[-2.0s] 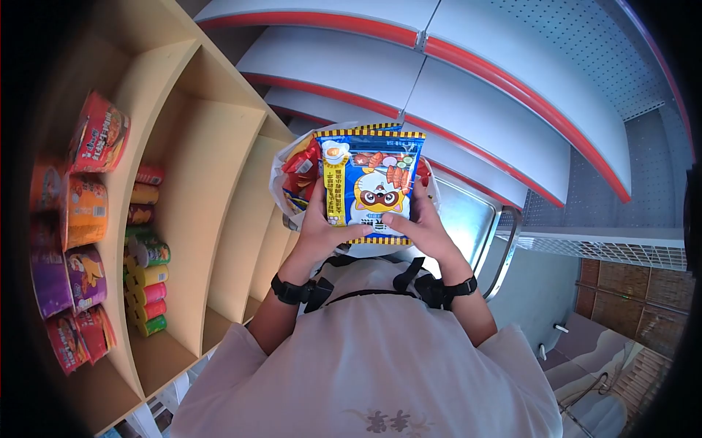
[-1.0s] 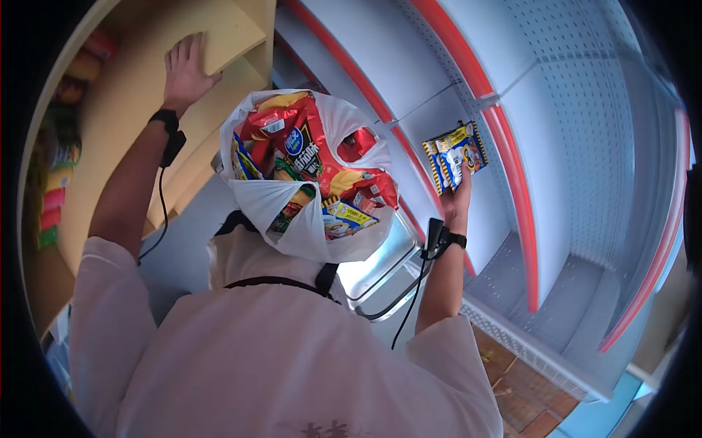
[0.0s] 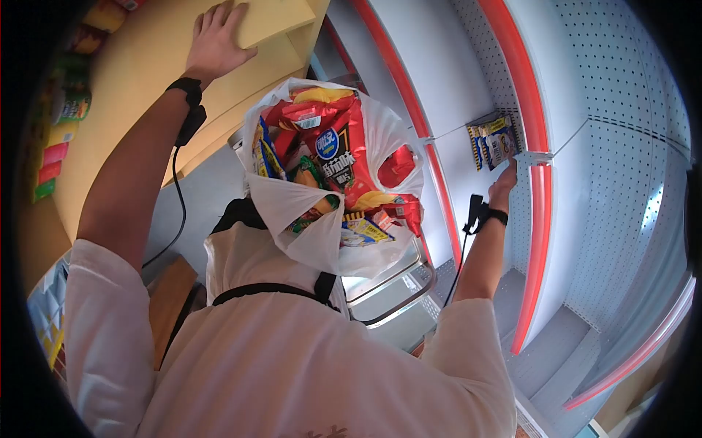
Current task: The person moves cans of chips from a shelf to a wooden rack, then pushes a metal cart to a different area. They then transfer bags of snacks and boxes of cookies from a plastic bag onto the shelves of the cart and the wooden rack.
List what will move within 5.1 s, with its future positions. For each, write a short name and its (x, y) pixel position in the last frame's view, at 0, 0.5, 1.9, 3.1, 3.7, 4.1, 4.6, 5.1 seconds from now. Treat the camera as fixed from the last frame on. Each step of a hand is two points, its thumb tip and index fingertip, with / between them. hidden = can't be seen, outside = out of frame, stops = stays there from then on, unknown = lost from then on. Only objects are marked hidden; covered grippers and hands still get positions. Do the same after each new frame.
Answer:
blue noodle snack packet: (364, 229) (359, 233) (403, 293) (380, 271) (455, 257) (503, 207) (505, 180) (502, 185)
blue noodle snack packet: (265, 151) (265, 151) (307, 180) (359, 186) hidden hidden hidden hidden
left hand: (248, 41)/outside (254, 40)/outside (273, 167)/(284, 160) (352, 297)/(360, 200) (236, 18)/outside (233, 24)/outside (225, 24)/(205, 2) (226, 24)/(206, 2)
right hand: (509, 155)/(506, 156) (365, 246)/(383, 222) (395, 306)/(406, 289) (379, 281)/(407, 244) (455, 266)/(453, 248) (507, 211)/(500, 203) (508, 185)/(506, 188) (517, 205)/(521, 204)

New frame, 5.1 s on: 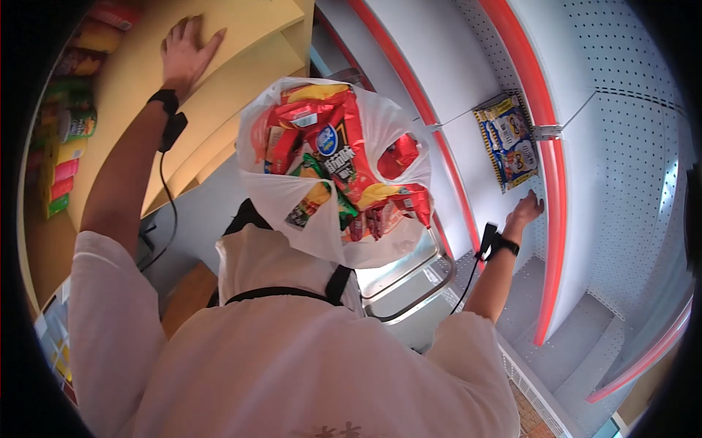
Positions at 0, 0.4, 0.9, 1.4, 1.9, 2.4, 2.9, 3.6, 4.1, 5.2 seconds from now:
red chip bag: (340, 153) (340, 153) (340, 153) (340, 153) (340, 153) (354, 178) (420, 287) (607, 132) stops
green chip bag: (317, 189) (317, 189) (317, 189) (317, 189) (317, 189) (317, 189) (317, 189) (326, 193) (322, 207) (422, 315)
left hand: (218, 33)/(197, 15) (226, 30)/(202, 11) (219, 112)/(223, 109) (251, 255)/(253, 222) (305, 203)/(302, 155) (322, 175)/(323, 121) (304, 202)/(321, 155) (313, 200)/(309, 155) (309, 212)/(308, 186) (394, 330)/(437, 291)
right hand: (531, 189)/(536, 188) (338, 238)/(353, 220) (322, 298)/(298, 276) (338, 240)/(344, 236) (357, 236)/(374, 221) (362, 218)/(388, 193) (436, 332)/(445, 310) (611, 156)/(605, 146) (590, 163)/(621, 158) (430, 351)/(448, 308)

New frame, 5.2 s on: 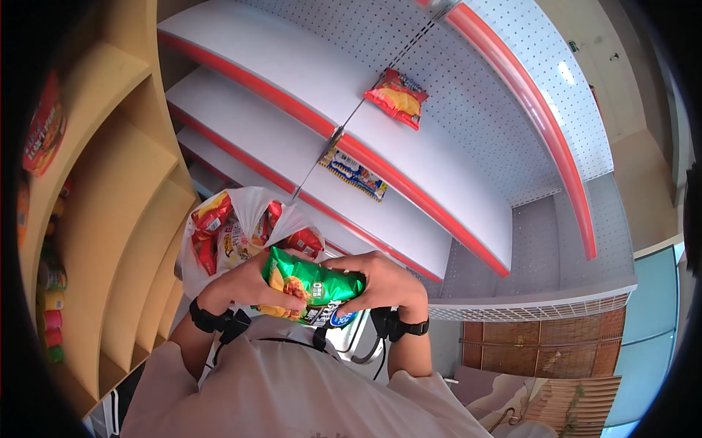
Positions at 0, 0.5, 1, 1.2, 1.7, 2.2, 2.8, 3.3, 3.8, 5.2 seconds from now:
green chip bag: (311, 289) (348, 201) (443, 134) (438, 126) stops
red tomato chip bag: (212, 216) (212, 216) (212, 216) (212, 216) (212, 216) (215, 210) (271, 253) (454, 228) (479, 166) (471, 163)
red tomato chip bag: (301, 242) (301, 242) (301, 242) (301, 242) (301, 242) (301, 242) (301, 242) (301, 242) (301, 242) (324, 299)
left hand: (300, 307)/(312, 270) (321, 249)/(323, 229) (228, 239)/(228, 234) (235, 252)/(233, 247) (222, 261)/(213, 249) (217, 224)/(206, 204) (249, 301)/(247, 296) (284, 282)/(281, 265) (294, 170)/(289, 165) (307, 287)/(322, 277)
right hand: (344, 314)/(328, 276) (337, 245)/(358, 210) (455, 138)/(453, 144) (447, 130)/(443, 138) (445, 173)/(454, 161) (323, 293)/(323, 288) (346, 284)/(311, 265) (460, 252)/(462, 245) (491, 179)/(488, 180) (340, 310)/(336, 286)

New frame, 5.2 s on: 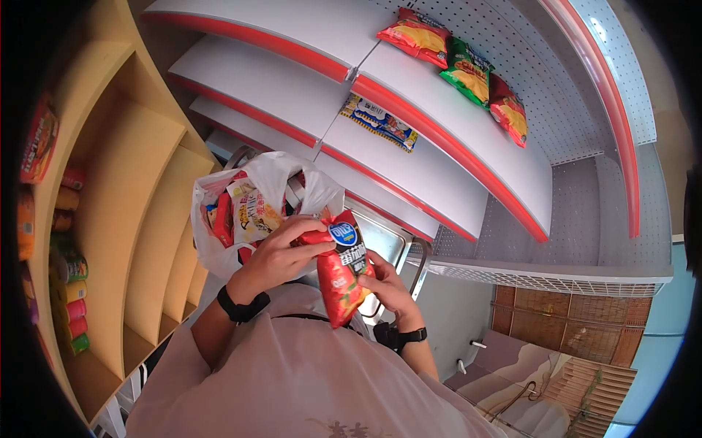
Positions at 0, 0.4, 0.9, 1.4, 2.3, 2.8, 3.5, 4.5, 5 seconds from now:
red tomato chip bag: (341, 266) (488, 255) (547, 157) (536, 146) stops
white and yellow snack bag: (253, 211) (253, 211) (253, 211) (253, 211) (253, 211) (253, 211) (250, 217) (327, 260) (435, 45)
left hand: (316, 255)/(331, 244) (287, 250)/(284, 239) (289, 215)/(286, 186) (261, 220)/(266, 189) (293, 219)/(313, 203) (261, 255)/(266, 243) (250, 248)/(234, 222) (271, 255)/(270, 227) (252, 248)/(240, 213)
right hand: (357, 280)/(355, 251) (496, 280)/(505, 259) (558, 170)/(555, 171) (550, 159)/(549, 162) (370, 270)/(372, 261) (303, 201)/(300, 191) (301, 207)/(307, 185) (360, 270)/(357, 239) (442, 71)/(452, 58)

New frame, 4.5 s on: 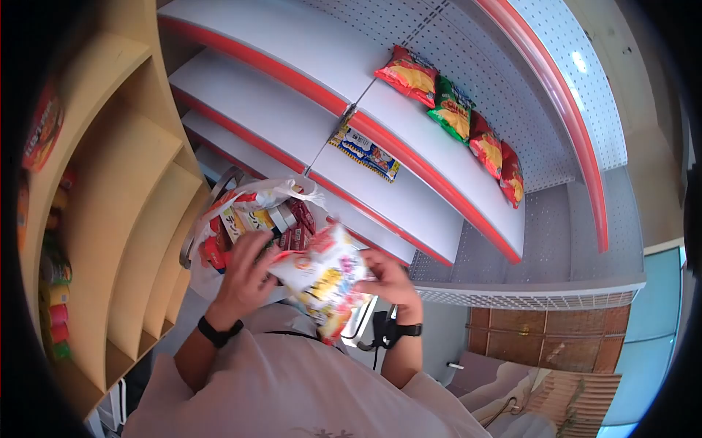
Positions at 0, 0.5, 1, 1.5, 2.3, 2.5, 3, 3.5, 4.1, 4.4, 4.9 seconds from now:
white and yellow snack bag: (325, 278) (428, 88) (413, 95) stops
white and yellow snack bag: hidden hidden hidden hidden (311, 259) (352, 263) (444, 210) (461, 138) stops
left hand: (272, 273)/(276, 246) (253, 266)/(244, 231) (248, 267)/(247, 244) (260, 210)/(250, 183) (286, 289)/(286, 280) (323, 290)/(330, 279) (334, 228)/(337, 181) (280, 250)/(283, 232) (266, 267)/(259, 248) (245, 261)/(236, 245) (262, 298)/(261, 292)
right hand: (354, 288)/(351, 260) (433, 113)/(441, 101) (436, 128)/(449, 122) (343, 283)/(340, 279) (367, 295)/(330, 257) (454, 293)/(376, 257) (457, 243)/(454, 215) (471, 155)/(473, 143) (479, 201)/(482, 197) (350, 277)/(350, 272) (295, 274)/(302, 250)

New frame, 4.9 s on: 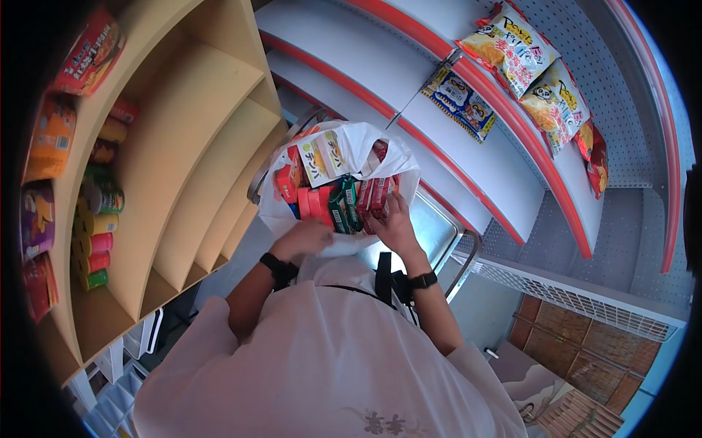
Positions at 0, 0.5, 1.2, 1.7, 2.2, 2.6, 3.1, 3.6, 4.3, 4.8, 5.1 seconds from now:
stack of dark red cracker packs: (375, 200) (377, 198) (378, 201) (310, 200) (176, 10) (221, 92) (221, 72) (223, 71) (235, 72) stops
dark red cracker packs: hidden hidden hidden hidden hidden (397, 197) (383, 218) (383, 208) (305, 158) (212, 56) (211, 58)
left hand: (332, 240)/(331, 233) (343, 224)/(340, 209) (393, 196)/(356, 179) (291, 212)/(283, 174) (125, 17)/(151, 3) (198, 92)/(206, 94) (203, 72)/(189, 72) (216, 68)/(213, 73) (282, 154)/(287, 144) (207, 60)/(191, 74) (202, 61)/(199, 74)
right hand: (373, 218)/(384, 194) (365, 216)/(379, 187) (386, 220)/(392, 203) (381, 182)/(382, 165) (377, 182)/(390, 165) (405, 213)/(406, 207) (407, 240)/(405, 235) (408, 235)/(406, 229) (338, 229)/(330, 220) (388, 237)/(388, 232) (379, 230)/(380, 225)

